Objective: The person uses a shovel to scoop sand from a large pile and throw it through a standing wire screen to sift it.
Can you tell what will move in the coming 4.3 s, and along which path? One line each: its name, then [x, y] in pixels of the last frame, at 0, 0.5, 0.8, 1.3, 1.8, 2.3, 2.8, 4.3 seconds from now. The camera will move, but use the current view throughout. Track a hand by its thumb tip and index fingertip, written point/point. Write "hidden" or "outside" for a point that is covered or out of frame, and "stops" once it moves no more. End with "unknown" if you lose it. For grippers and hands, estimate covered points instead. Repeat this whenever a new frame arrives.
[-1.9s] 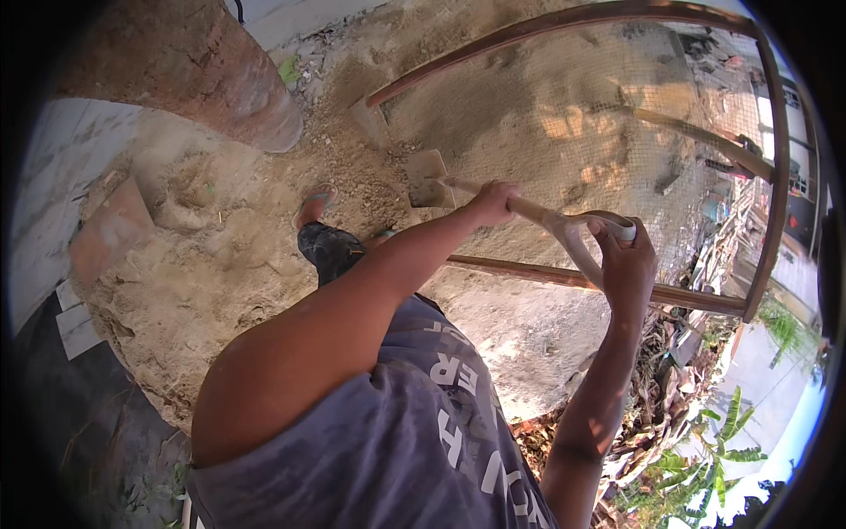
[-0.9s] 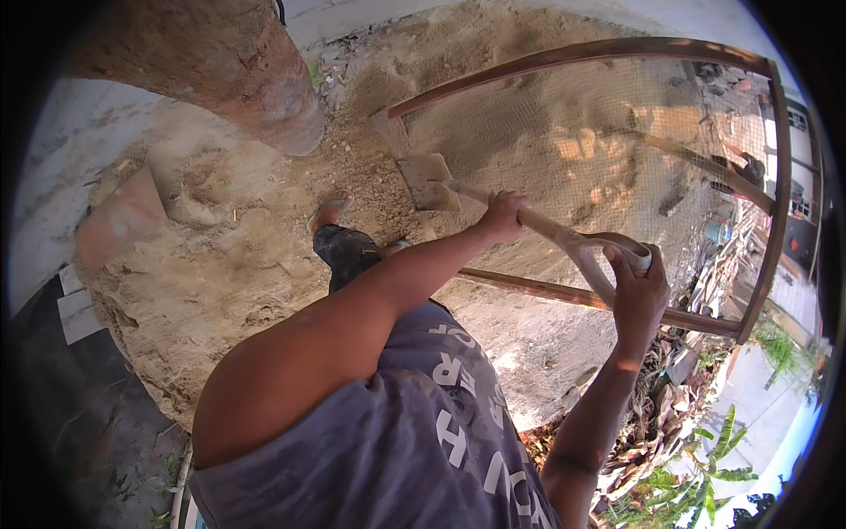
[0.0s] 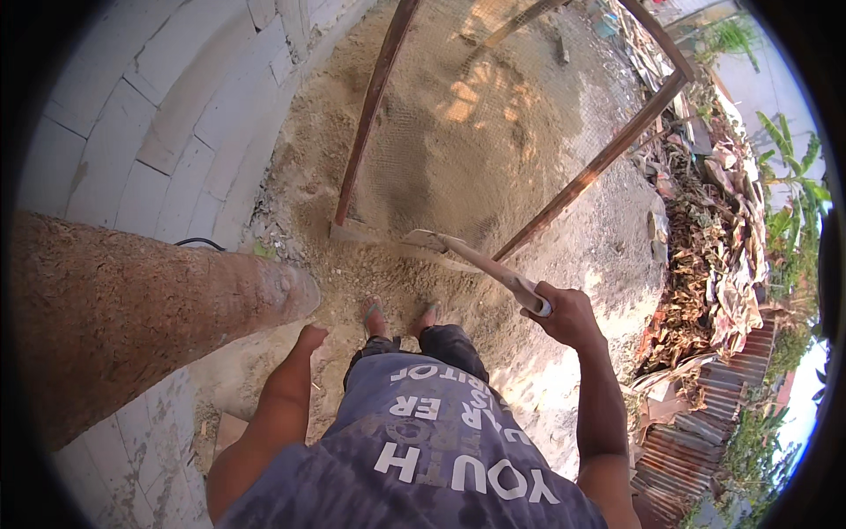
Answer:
shovel with D-grip handle: [478, 261] [527, 398] [524, 487] [476, 519] [476, 513] [499, 519] [530, 520] outside
left hand: [329, 331]/[324, 334] [338, 289]/[337, 292] [344, 346]/[340, 344] [446, 403]/[441, 395] [483, 382]/[477, 378] [539, 420]/[534, 416] [570, 453]/[568, 449] [577, 489]/[576, 486]
right hand: [529, 308]/[546, 296] [574, 435]/[578, 434] [533, 519]/[533, 520] outside [452, 516]/[450, 521] [484, 524]/[481, 527] [527, 524]/[525, 524] outside

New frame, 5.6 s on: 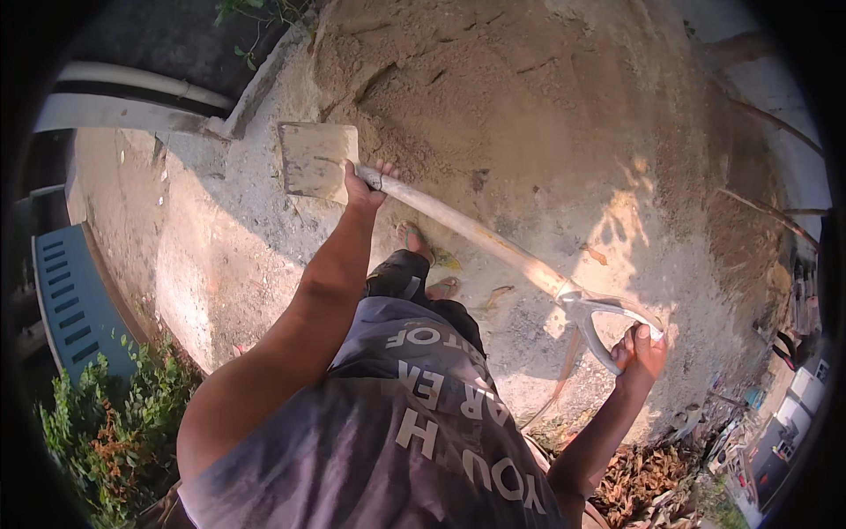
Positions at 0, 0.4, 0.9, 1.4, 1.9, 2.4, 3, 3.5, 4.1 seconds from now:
shovel with D-grip handle: [456, 222] [479, 304] [498, 326] [487, 299] [432, 224] [420, 249] [375, 190] [523, 137] [719, 64]
left hand: [351, 165]/[379, 167] [446, 247]/[446, 253] [494, 289]/[493, 294] [482, 270]/[480, 276] [409, 186]/[409, 188] [402, 208]/[402, 211] [330, 155]/[328, 159] [507, 62]/[501, 64] unknown
right hand: [638, 322]/[635, 319] [576, 405]/[562, 415] [567, 441]/[576, 447] [575, 406]/[556, 412] [512, 302]/[501, 311] [511, 345]/[497, 352] [533, 260]/[530, 276] [568, 287]/[551, 293] [661, 183]/[637, 179]

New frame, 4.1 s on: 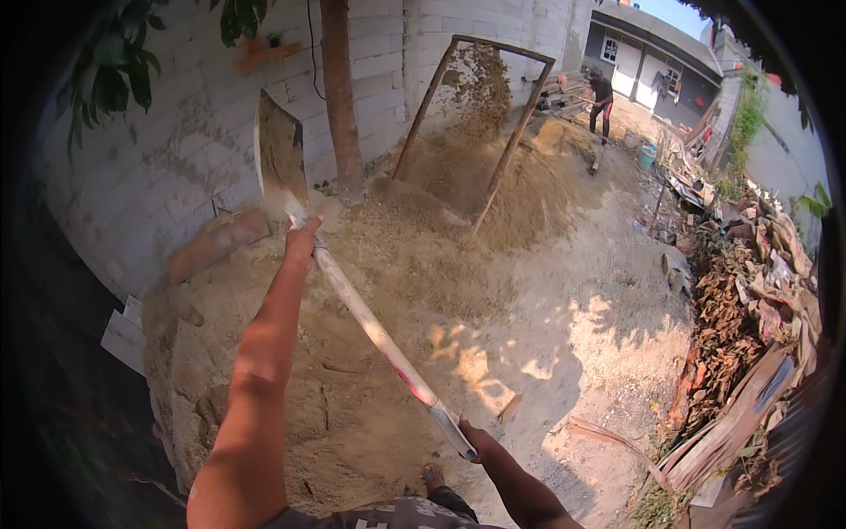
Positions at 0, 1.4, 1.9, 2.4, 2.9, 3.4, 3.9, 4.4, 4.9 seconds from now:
shovel with D-grip handle: [350, 298] outside [430, 441] [296, 448] [340, 486] [359, 453] [355, 178] [344, 390] [342, 456]
left hand: [310, 220]/[306, 221] outside [394, 434]/[397, 436] [264, 452]/[266, 452] [303, 510]/[305, 512] [297, 456]/[297, 460] [336, 101]/[325, 102] [279, 364]/[281, 368] [286, 496]/[296, 494]
right hand: [460, 416]/[451, 436] [486, 455]/[496, 464] [571, 377]/[573, 395] [379, 389]/[383, 400] [418, 397]/[424, 409] [485, 399]/[489, 413] [437, 307]/[425, 333] [485, 378]/[493, 385] [421, 339]/[432, 349]

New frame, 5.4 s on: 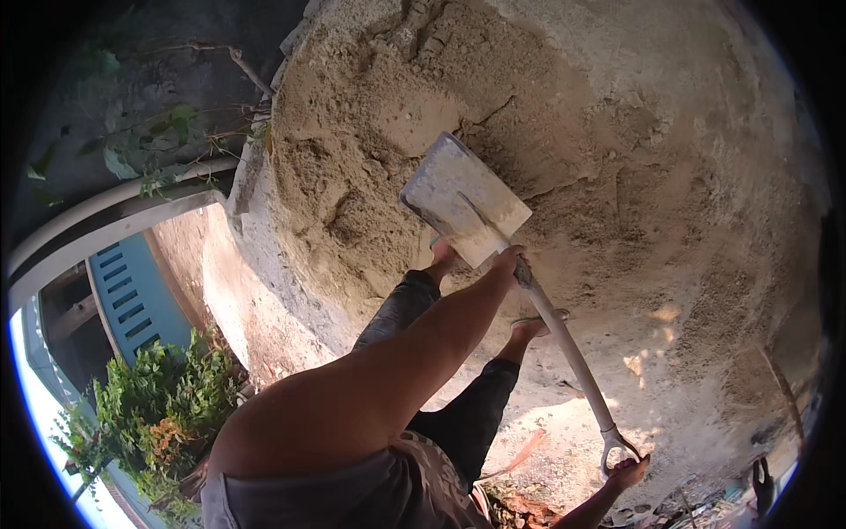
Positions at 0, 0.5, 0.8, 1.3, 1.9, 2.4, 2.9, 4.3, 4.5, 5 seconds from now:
shovel with D-grip handle: [545, 311] [482, 210] [451, 209] [462, 336] hidden [709, 411] [501, 379] [585, 233] [520, 152] [489, 256]
left hand: [522, 245]/[519, 251] [452, 159]/[451, 163] [403, 152]/[404, 155] [376, 260]/[374, 269] unknown
right hand: [648, 454]/[641, 454] [641, 341]/[625, 351] [605, 317]/[593, 334] [613, 392]/[598, 409] [640, 466]/[618, 454] [595, 474]/[576, 464] [627, 468]/[619, 466] [681, 394]/[663, 406] [665, 278]/[652, 295] [618, 364]/[607, 374]

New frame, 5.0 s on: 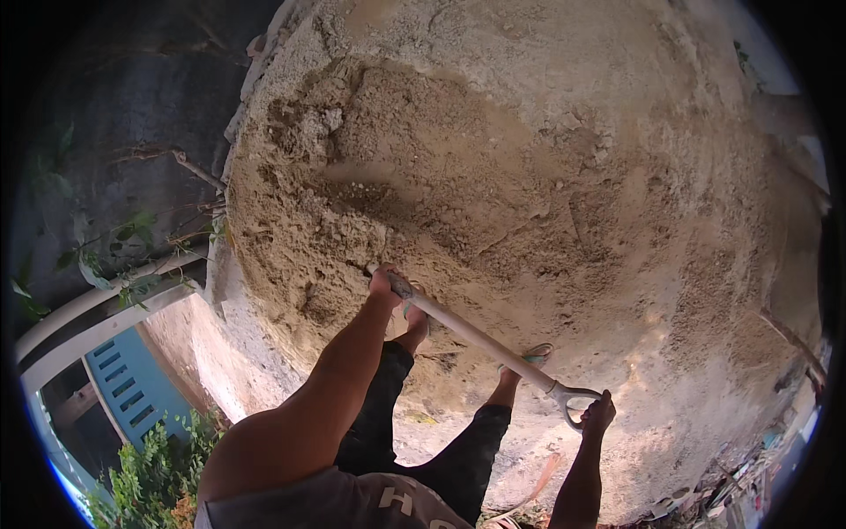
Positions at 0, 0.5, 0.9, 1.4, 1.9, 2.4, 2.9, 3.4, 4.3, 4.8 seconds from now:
shovel with D-grip handle: [456, 324] [460, 426] [796, 378] [699, 417] [540, 461] [455, 425] [591, 374] [468, 277] [500, 423] hidden
left hand: [392, 264]/[391, 271] [403, 330]/[400, 331] unknown
right hand: [606, 390]/[597, 402] [564, 482]/[552, 494] [644, 461]/[624, 452] [611, 487]/[592, 480] [691, 467]/[682, 467] [630, 442]/[618, 457] [690, 477]/[684, 477] [619, 342]/[610, 360] [571, 496]/[559, 501] [664, 465]/[655, 464]

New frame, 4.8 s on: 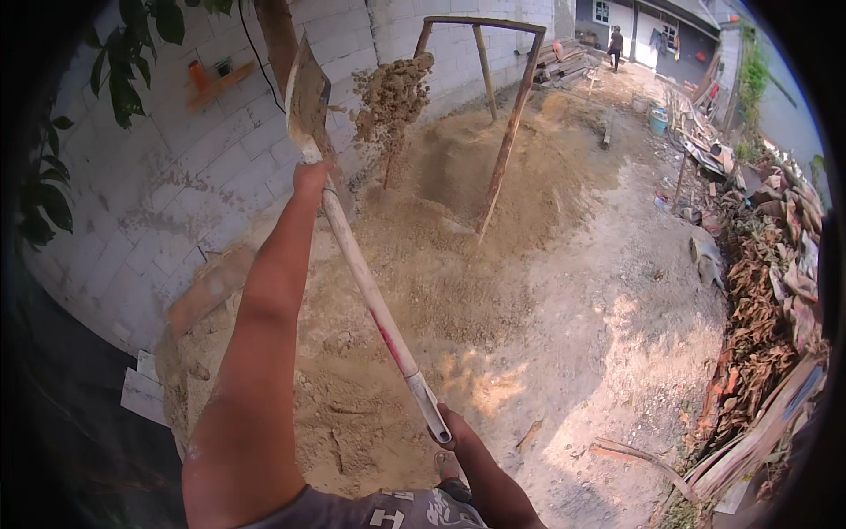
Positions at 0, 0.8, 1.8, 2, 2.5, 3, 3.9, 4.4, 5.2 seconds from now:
shovel with D-grip handle: [354, 258] [351, 487] [361, 506] [377, 512] [363, 526] outside outside outside outside
left hand: [329, 169]/[315, 172] [315, 474]/[318, 474] [312, 512]/[318, 514] [336, 511]/[345, 518] outside outside outside outside outside
right hand: [442, 403]/[430, 414] [515, 455]/[533, 456] [482, 405]/[491, 418] [513, 416]/[526, 428] [463, 420]/[481, 428] outside outside unknown

